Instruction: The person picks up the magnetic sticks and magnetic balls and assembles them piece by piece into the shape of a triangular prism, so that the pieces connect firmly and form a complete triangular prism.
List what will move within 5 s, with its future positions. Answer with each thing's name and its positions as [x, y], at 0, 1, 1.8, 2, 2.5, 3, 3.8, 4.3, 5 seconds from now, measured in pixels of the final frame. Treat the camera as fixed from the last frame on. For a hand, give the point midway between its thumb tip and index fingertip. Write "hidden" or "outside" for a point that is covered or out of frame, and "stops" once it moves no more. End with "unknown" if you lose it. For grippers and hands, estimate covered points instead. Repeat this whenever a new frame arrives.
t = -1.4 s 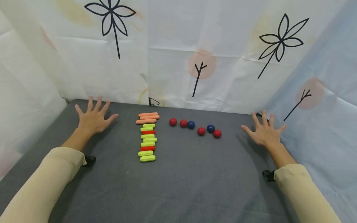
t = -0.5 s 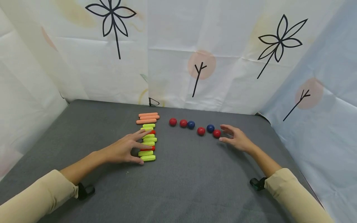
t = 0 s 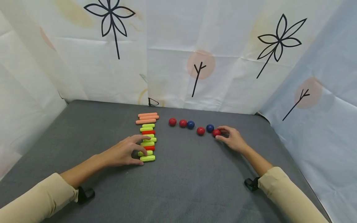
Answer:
red magnetic ball: [216, 133] [201, 151] [197, 151] [197, 151] [196, 150] [196, 150] [196, 150] [199, 151] [199, 152]
red magnetic ball: [172, 122] [172, 122] [172, 122] [172, 122] [173, 122] [172, 125] [174, 145] [180, 141] [184, 137]
short neon yellow magnetic stick: [147, 159] [177, 148] [185, 150] [185, 150] [185, 150] [185, 149] [186, 147] [189, 146] [191, 145]
left hand: [143, 162] [174, 147] [179, 134] [172, 121] [173, 118] [173, 120] [176, 142] [169, 142] [146, 153]
right hand: [217, 134] [200, 151] [195, 152] [195, 152] [195, 151] [195, 151] [194, 151] [197, 152] [197, 154]

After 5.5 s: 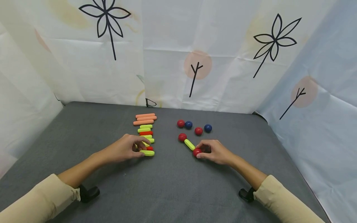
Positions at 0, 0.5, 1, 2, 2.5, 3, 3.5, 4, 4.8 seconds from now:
short neon yellow magnetic stick: [147, 152] [176, 150] [187, 152] stops
short red magnetic stick: [149, 148] [149, 148] [149, 148] [146, 150] [147, 151] [169, 145] [177, 142] stops
left hand: [146, 151] [175, 147] [187, 150] [142, 151] [145, 151] [165, 143] [173, 140] [176, 124] [175, 119]

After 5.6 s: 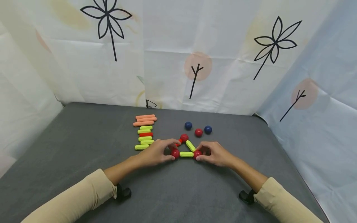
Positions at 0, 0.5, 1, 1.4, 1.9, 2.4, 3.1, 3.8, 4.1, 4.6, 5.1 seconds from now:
short neon yellow magnetic stick: [142, 147] [142, 147] [142, 147] [142, 147] [142, 147] [142, 147] [143, 149] [179, 131] [187, 130] stops
left hand: [177, 152] [176, 149] [176, 147] [177, 147] [178, 147] [153, 143] [142, 147] [178, 134] [187, 131] [183, 133] [153, 137]
right hand: [195, 157] [188, 140] [183, 137] [184, 137] [192, 145] [197, 153] stops

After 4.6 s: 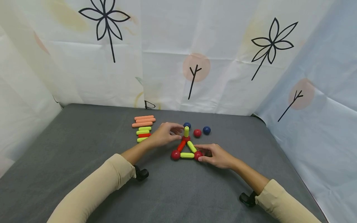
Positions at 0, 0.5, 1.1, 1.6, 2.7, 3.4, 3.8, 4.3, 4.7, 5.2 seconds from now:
red magnetic ball: [197, 133] [197, 133] [197, 133] [197, 133] [197, 133] [197, 133] [197, 133] [197, 133] [197, 133] [195, 125]
blue magnetic ball: [206, 130] [206, 130] [206, 130] [206, 130] [206, 130] [193, 120] [186, 124] stops
short neon yellow magnetic stick: [145, 143] [145, 143] [147, 147] [174, 147] [178, 150] stops
left hand: [182, 134] [152, 138] [150, 147] [175, 146] [176, 156] stops
right hand: [195, 154] [195, 154] [195, 154] [195, 154] [205, 129] [193, 121] [185, 125] [196, 130] [196, 133] [193, 127]

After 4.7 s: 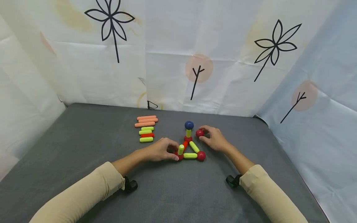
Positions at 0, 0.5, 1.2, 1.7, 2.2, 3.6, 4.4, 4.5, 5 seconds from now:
red magnetic ball: [200, 133] [197, 125] [181, 143] stops
long peach magnetic stick: [145, 125] [145, 125] [145, 125] [145, 125] [145, 125] [141, 121] [181, 131] [182, 132] [185, 135]
left hand: [179, 157] [178, 157] [179, 157] [179, 156] [174, 149] [144, 118] [178, 136] [179, 137] [182, 139]
right hand: [199, 134] [196, 127] [180, 145] [197, 152] stops

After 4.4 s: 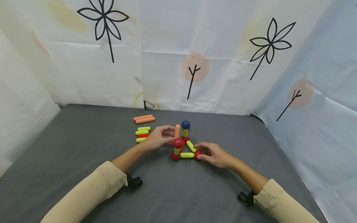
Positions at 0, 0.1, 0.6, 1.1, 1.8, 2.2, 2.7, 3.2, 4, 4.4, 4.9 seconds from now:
red magnetic ball: [186, 139] [186, 139] [186, 139] [186, 139] [186, 139] [186, 139] [186, 139] [186, 139] [186, 139] [187, 140] [195, 141]
red magnetic ball: [176, 157] [176, 157] [176, 157] [176, 157] [176, 157] [176, 157] [176, 157] [176, 157] [176, 157] [176, 156] [176, 147]
red magnetic ball: [178, 143] [178, 143] [178, 143] [178, 143] [178, 143] [178, 143] [178, 143] [178, 143] [178, 143] [175, 141] [177, 131]
blue magnetic ball: [186, 125] [186, 125] [186, 125] [186, 125] [186, 125] [186, 125] [186, 125] [186, 125] [186, 125] [187, 125] [196, 125]
short neon yellow magnetic stick: [185, 133] [185, 133] [185, 133] [185, 133] [185, 133] [185, 133] [185, 133] [185, 133] [185, 133] [187, 134] [196, 134]
short neon yellow magnetic stick: [177, 151] [177, 151] [177, 151] [177, 151] [177, 151] [177, 151] [177, 151] [177, 151] [177, 151] [176, 150] [176, 140]
short neon yellow magnetic stick: [142, 140] [142, 140] [142, 140] [143, 140] [144, 141] [152, 137] [172, 132] [181, 134] [181, 132] [181, 132] [187, 127]
long peach magnetic stick: [177, 131] [178, 132] [182, 135] [182, 136] [182, 136] [182, 136] [182, 136] [182, 136] [182, 136] [182, 141] [186, 137]
left hand: [175, 135] [176, 136] [179, 138] [162, 132] [144, 141] [151, 136] [170, 128] [179, 130] [174, 132] [178, 151] [176, 142]

